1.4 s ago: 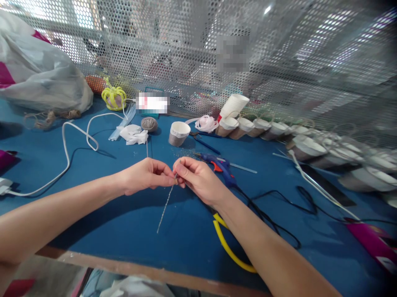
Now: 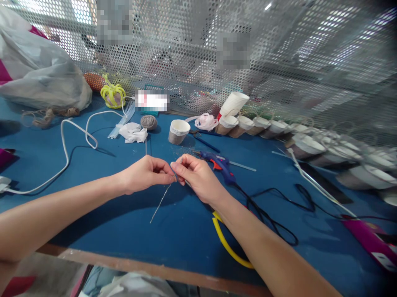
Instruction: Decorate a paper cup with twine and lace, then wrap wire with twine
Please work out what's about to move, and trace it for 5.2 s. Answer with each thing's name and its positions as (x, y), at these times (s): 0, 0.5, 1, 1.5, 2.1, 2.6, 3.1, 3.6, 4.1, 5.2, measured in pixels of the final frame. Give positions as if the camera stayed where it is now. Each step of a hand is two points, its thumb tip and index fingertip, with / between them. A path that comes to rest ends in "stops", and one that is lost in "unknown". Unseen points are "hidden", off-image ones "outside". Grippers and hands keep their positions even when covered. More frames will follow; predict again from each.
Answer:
left hand: (177, 180)/(174, 182) (176, 180)/(173, 182) (176, 179)/(172, 182) (179, 176)/(172, 181) (179, 176)/(172, 180) (179, 176)/(172, 180) (176, 174)/(176, 178) (175, 173)/(169, 178) (179, 173)/(169, 178) (172, 172)/(166, 178)
right hand: (170, 164)/(179, 171) (170, 166)/(176, 172) (168, 164)/(178, 173) (171, 164)/(177, 171) (173, 162)/(172, 167) (172, 160)/(178, 171) (174, 159)/(178, 169) (172, 159)/(179, 171) stops

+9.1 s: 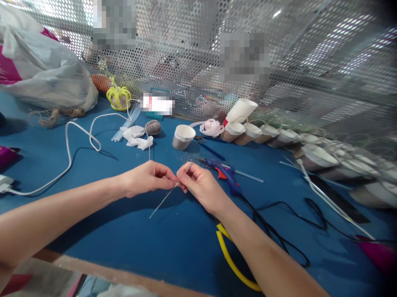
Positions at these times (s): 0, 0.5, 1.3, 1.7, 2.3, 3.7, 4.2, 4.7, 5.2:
left hand: (178, 185)/(177, 187) (176, 186)/(169, 189) (180, 189)/(176, 189) (181, 188)/(176, 190) (179, 188)/(175, 189) stops

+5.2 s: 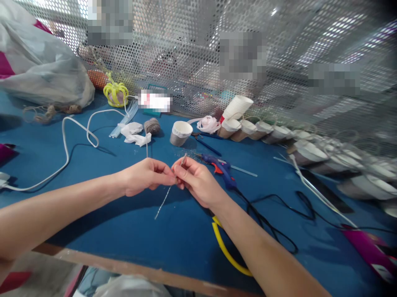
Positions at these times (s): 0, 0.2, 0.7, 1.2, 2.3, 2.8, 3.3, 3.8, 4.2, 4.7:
right hand: (173, 165)/(174, 169) (173, 165)/(180, 170) (172, 165)/(178, 173) (169, 167)/(177, 175) (171, 166)/(178, 175) (172, 166)/(177, 174) (172, 165)/(179, 176) (172, 167)/(177, 175) (171, 165)/(178, 175) (172, 168)/(174, 173)

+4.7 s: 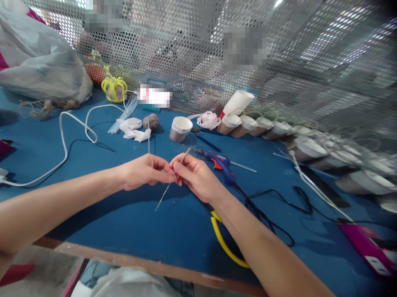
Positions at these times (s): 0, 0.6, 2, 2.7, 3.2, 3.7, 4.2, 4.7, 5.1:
left hand: (179, 179)/(174, 182) (176, 177)/(169, 178) (176, 177)/(172, 178) (174, 174)/(169, 176) (179, 179)/(170, 180) (174, 179)/(170, 179) (176, 179)/(172, 181) (172, 175)/(170, 179) (172, 176)/(168, 179)
right hand: (172, 163)/(173, 168) (169, 161)/(177, 171) (174, 157)/(178, 170) (174, 156)/(182, 169) (170, 163)/(174, 169) (169, 159)/(176, 170) (168, 165)/(172, 171) (170, 162)/(175, 171) (170, 161)/(177, 171)

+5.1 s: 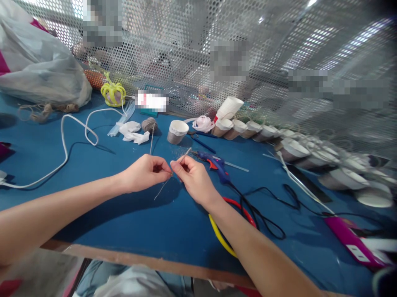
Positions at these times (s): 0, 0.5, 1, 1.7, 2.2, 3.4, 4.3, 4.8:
left hand: (172, 175)/(168, 178) (175, 178)/(169, 180) (171, 176)/(169, 180) (174, 177)/(168, 179) (174, 176)/(168, 179) (176, 178)/(170, 181) (173, 181)/(169, 183) (175, 183)/(169, 183)
right hand: (170, 161)/(176, 171) (166, 165)/(171, 171) (169, 164)/(175, 173) (180, 153)/(174, 158) (170, 167)/(168, 168) (171, 165)/(172, 172) (168, 164)/(175, 174) (172, 166)/(173, 174)

